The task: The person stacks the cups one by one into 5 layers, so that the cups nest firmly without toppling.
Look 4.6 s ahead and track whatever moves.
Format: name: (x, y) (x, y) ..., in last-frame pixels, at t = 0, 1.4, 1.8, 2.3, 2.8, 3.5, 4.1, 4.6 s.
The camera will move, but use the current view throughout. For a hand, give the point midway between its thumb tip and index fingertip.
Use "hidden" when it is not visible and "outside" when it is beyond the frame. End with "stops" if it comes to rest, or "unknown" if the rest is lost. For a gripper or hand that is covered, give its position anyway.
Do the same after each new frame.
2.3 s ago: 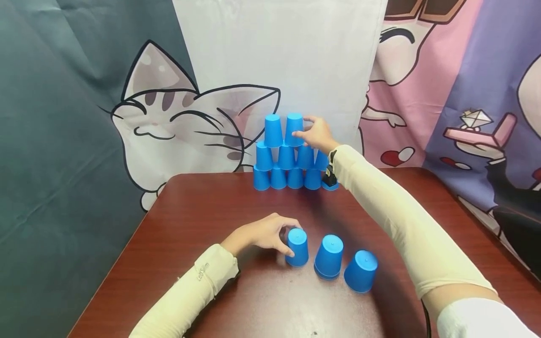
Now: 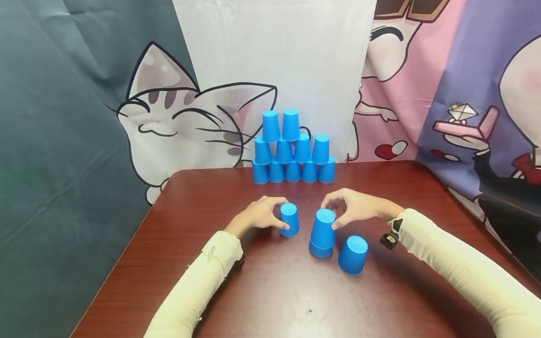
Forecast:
blue plastic cup: (289, 219) (286, 198) stops
blue plastic cup: (323, 228) (324, 172) (322, 151) (316, 130) (314, 125) stops
left hand: (290, 218) (286, 196) stops
right hand: (327, 221) (329, 162) (327, 140) (322, 117) (319, 114) (317, 113) (327, 123) (331, 133)

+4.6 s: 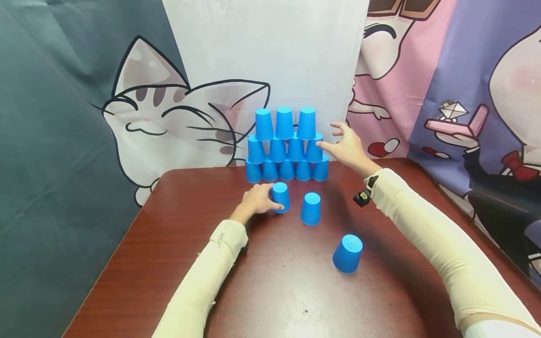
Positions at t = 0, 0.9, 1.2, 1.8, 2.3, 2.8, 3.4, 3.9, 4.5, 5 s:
blue plastic cup: (281, 197) (281, 198) (280, 198) (280, 198) (281, 198) (281, 198) (281, 186) (278, 166) (273, 136) (267, 112)
left hand: (280, 197) (280, 198) (280, 199) (279, 199) (280, 200) (281, 198) (280, 188) (275, 167) (272, 138) (266, 112)
right hand: (325, 131) (329, 131) (325, 136) (320, 137) (319, 149) (312, 187) (313, 203) (313, 206) stops

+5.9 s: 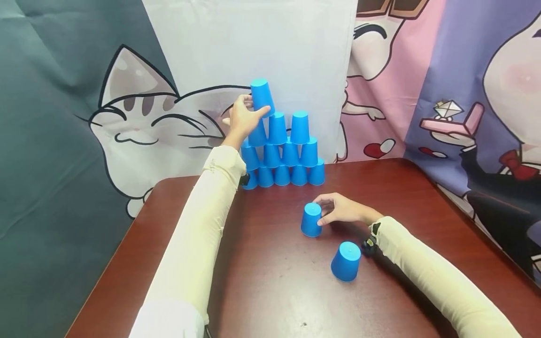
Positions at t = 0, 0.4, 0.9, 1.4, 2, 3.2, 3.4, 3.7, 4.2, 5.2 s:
blue plastic cup: (311, 220) (313, 219) (315, 212) (316, 192) (319, 169) (295, 110) (293, 101) (289, 98) stops
left hand: (259, 100) (261, 100) (257, 106) (249, 126) (249, 148) (259, 162) (259, 164) (260, 167) (260, 167) (261, 175)
right hand: (314, 216) (317, 216) (318, 208) (320, 186) (323, 163) (300, 101) (298, 92) (293, 88) (292, 89) (309, 124)

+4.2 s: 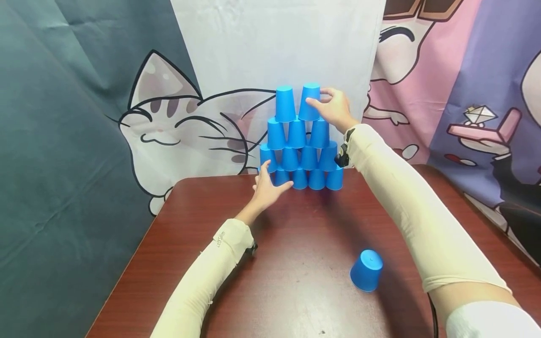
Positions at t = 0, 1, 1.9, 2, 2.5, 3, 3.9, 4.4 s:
blue plastic cup: (367, 269) (367, 269) (367, 269) (367, 269) (367, 269) (358, 252) (339, 185) (330, 154)
left hand: (279, 170) (281, 177) (296, 186) (297, 185) (297, 188) (295, 189) (296, 187) (298, 186)
right hand: (314, 92) (331, 128) (351, 208) (354, 216) (370, 259) (358, 245) (343, 175) (335, 141)

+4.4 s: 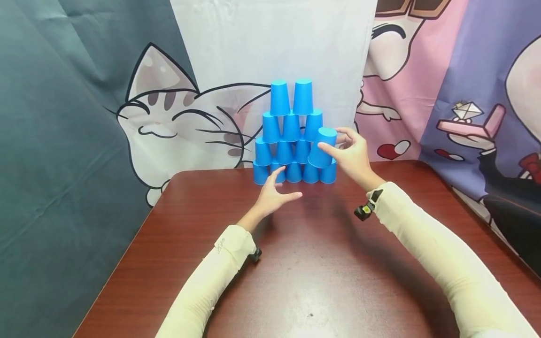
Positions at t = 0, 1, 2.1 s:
blue plastic cup: (322, 147) (299, 78) (291, 65)
right hand: (327, 135) (300, 63) (294, 51)

